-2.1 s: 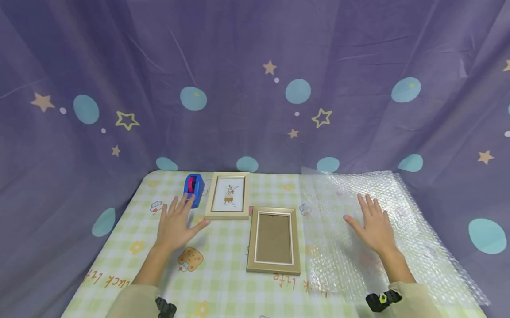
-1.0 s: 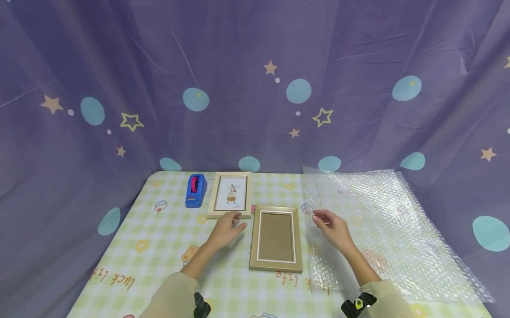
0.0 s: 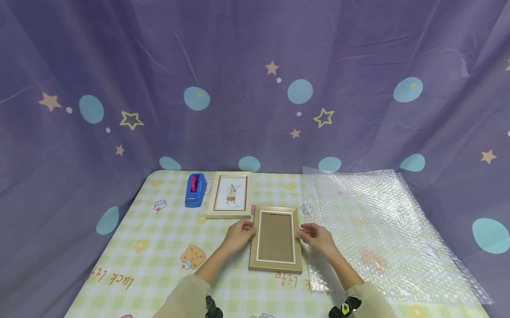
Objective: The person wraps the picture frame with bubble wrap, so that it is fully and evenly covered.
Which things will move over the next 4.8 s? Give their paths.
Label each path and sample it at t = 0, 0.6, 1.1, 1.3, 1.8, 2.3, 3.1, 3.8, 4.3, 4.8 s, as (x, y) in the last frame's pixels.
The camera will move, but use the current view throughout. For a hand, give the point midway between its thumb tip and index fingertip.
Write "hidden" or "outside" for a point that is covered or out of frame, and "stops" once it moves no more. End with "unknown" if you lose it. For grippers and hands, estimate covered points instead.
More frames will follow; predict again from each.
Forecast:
empty gold picture frame: (276, 238) (276, 237) (279, 232) (279, 230) (297, 218) (319, 217) (351, 222) (347, 224) (326, 220) (310, 220)
clear bubble wrap sheet: (375, 231) (375, 231) (375, 231) (375, 231) (375, 231) (375, 231) (371, 231) (359, 227) (330, 226) (318, 227)
left hand: (249, 227) (248, 228) (249, 224) (251, 221) (269, 207) (293, 200) (304, 220) (298, 221) (277, 230) (262, 233)
right hand: (294, 230) (293, 232) (296, 227) (298, 224) (317, 216) (338, 222) (368, 231) (364, 230) (345, 226) (328, 225)

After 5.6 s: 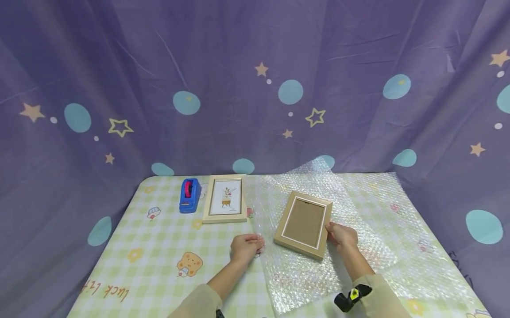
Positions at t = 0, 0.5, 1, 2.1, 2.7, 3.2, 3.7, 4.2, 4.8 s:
left hand: (257, 240) (257, 241) (258, 241) (257, 242) (257, 242) (257, 242) (253, 243) (249, 240) (262, 260)
right hand: (322, 227) (321, 225) (322, 224) (320, 223) (322, 223) (322, 223) (321, 224) (324, 227) (323, 263)

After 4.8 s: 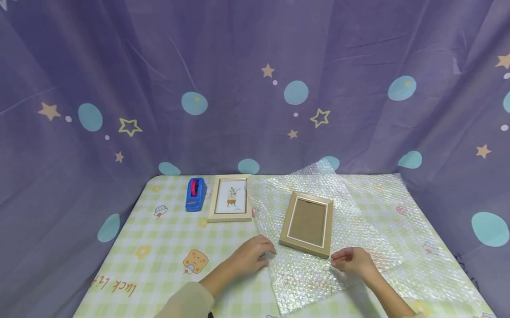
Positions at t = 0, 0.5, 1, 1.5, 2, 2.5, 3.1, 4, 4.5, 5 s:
left hand: (266, 258) (274, 247) (274, 240) (275, 238) (274, 234) (274, 231) (273, 233) (284, 221) stops
right hand: (327, 262) (321, 267) (325, 261) (326, 256) (326, 245) (327, 239) (328, 241) (327, 243) (327, 241) (331, 222)

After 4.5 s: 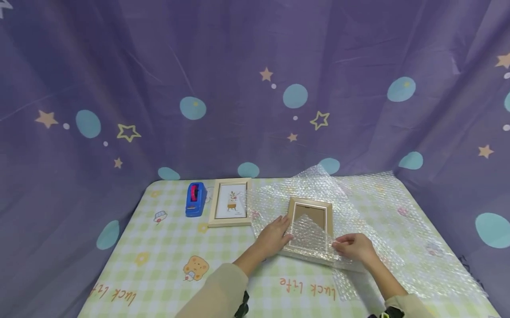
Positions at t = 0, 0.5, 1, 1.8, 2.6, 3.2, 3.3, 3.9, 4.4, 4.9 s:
right hand: (330, 245) (333, 225) (337, 199) (332, 191) (309, 190) (303, 192) (302, 192) (304, 195) (315, 219) (317, 228)

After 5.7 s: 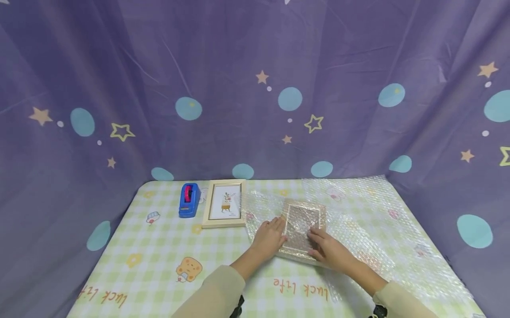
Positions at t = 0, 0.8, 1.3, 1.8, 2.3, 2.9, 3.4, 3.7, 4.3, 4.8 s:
clear bubble wrap sheet: (308, 231) (308, 232) (309, 232) (309, 232) (308, 230) (306, 232) (312, 234) (317, 235) stops
left hand: (280, 229) (269, 220) (237, 205) (236, 201) (242, 200) (247, 197) (262, 199) (283, 205) (298, 221) (293, 226)

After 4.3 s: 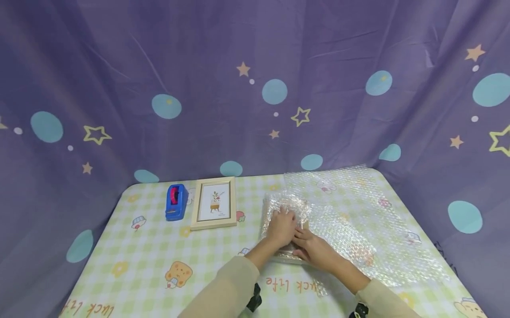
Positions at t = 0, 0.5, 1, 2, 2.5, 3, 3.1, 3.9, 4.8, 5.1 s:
left hand: (289, 218) (283, 224) (277, 216) (256, 248) (263, 257) (270, 229) (272, 231) (278, 233) unknown
right hand: (285, 243) (287, 241) (288, 239) (288, 239) (289, 240) (289, 240) (289, 240) (287, 241) (334, 230) (358, 243)

